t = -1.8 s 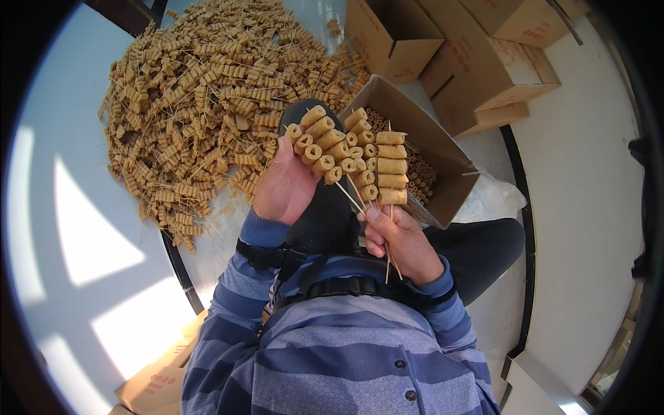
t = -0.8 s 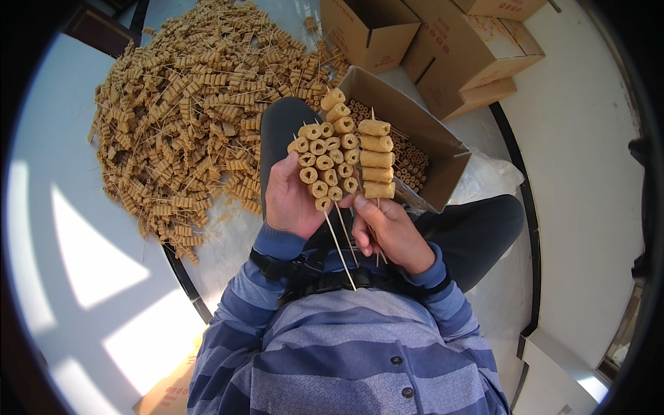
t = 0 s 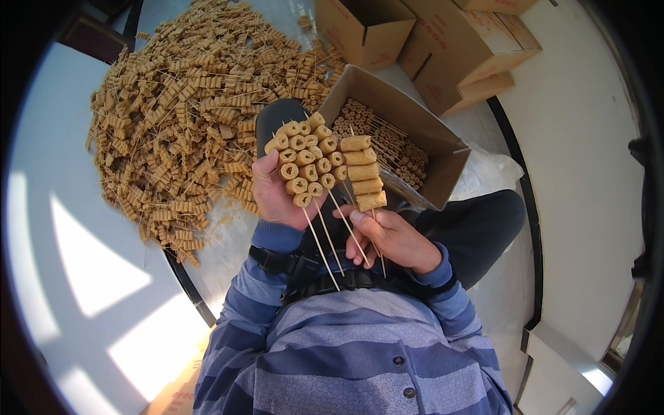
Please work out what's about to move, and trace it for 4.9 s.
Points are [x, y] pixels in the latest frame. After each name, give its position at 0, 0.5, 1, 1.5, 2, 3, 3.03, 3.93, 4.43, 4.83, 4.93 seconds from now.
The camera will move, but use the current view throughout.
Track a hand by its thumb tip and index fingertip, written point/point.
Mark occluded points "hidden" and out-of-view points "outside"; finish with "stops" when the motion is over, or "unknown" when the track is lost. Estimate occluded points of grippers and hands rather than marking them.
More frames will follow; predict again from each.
bunch of tofu roll skewers: [324, 162] [340, 155] [336, 154] [387, 139] [415, 144] [420, 160] [421, 160] [410, 172] stops
left hand: [271, 148]/[309, 126] [297, 142]/[334, 121] [310, 134]/[361, 125] [376, 129]/[385, 123] [419, 151]/[408, 124] [413, 162]/[439, 156] [413, 162]/[439, 157] [407, 173]/[423, 163] [412, 165]/[422, 162] stops
right hand: [356, 210]/[338, 220] [371, 188]/[378, 192] [354, 194]/[360, 197] [367, 183]/[415, 138] [404, 185]/[435, 154] [393, 208]/[400, 195] [394, 209]/[400, 196] [392, 211]/[393, 201] stops

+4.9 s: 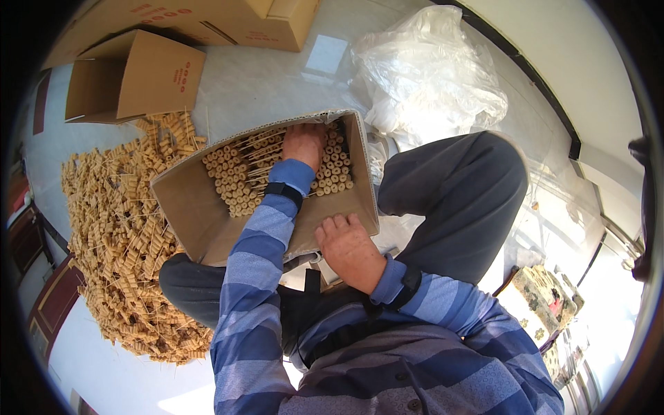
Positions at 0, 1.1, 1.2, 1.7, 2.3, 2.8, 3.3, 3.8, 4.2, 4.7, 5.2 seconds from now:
open cardboard box of skewers: [266, 184] [265, 184] [265, 183] [262, 182] [235, 195] [225, 202] [233, 197] [233, 201] [241, 190] [240, 188] [234, 196]
left hand: [315, 134]/[322, 120] [308, 152]/[315, 126] [310, 149]/[315, 126] [195, 316]/[180, 296] [278, 309]/[279, 307] [255, 280]/[256, 279] [256, 277]/[250, 271] [264, 251]/[269, 251] [272, 246]/[276, 244] [239, 238]/[234, 225] [234, 265]/[233, 264]
right hand: [329, 246]/[327, 235] [324, 239]/[322, 233] [324, 236]/[322, 229] [310, 238]/[290, 218] [270, 259]/[255, 254] [269, 268]/[257, 260] [286, 264]/[274, 258] [288, 268]/[278, 262] [302, 261]/[291, 256] [300, 258]/[291, 253] [294, 264]/[285, 259]

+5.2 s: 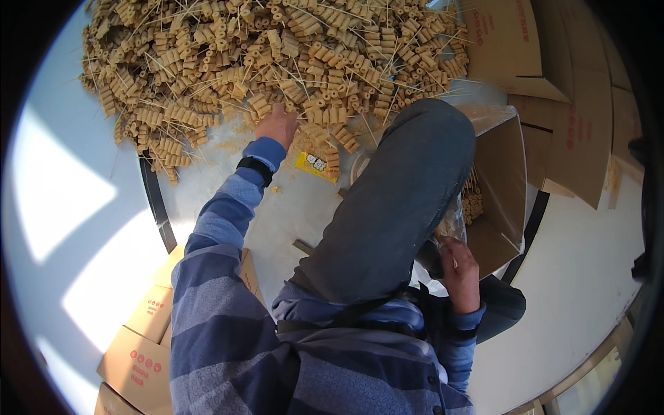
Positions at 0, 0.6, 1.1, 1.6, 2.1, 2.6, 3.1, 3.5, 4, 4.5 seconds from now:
bunch of tofu roll skewers: [296, 116] [371, 137] [537, 245] [523, 226] [519, 230] [515, 259] [514, 248] [519, 257] [508, 259] [511, 275]
left hand: [294, 125]/[291, 121] [358, 232]/[369, 243] [333, 161]/[344, 157] [327, 135]/[332, 128] [296, 105]/[295, 100] [300, 87]/[292, 92] [309, 79]/[298, 79] [322, 76]/[318, 81] [451, 288]/[436, 295] [428, 316]/[415, 306]
right hand: [447, 250]/[446, 240] [409, 268]/[400, 231] [505, 246]/[480, 234] [491, 237]/[469, 225] [481, 240]/[460, 227] [482, 266]/[465, 254] [478, 259]/[461, 248] [483, 261]/[465, 249] [471, 287]/[442, 266] [481, 305]/[455, 302]

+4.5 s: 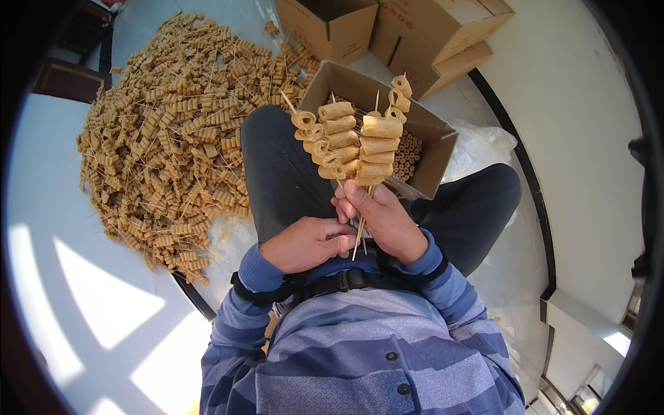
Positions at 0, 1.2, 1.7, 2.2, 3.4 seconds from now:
bunch of tofu roll skewers: [355, 140] [341, 161] [331, 155] [324, 160] [312, 167]
left hand: [346, 232]/[346, 237] [279, 142]/[313, 136] [285, 145]/[320, 136] [278, 153]/[319, 139] [250, 156]/[309, 136]
right hand: [352, 181]/[337, 200] [359, 192]/[357, 189] [353, 194]/[362, 181] [347, 193]/[337, 189] [369, 194]/[355, 185]

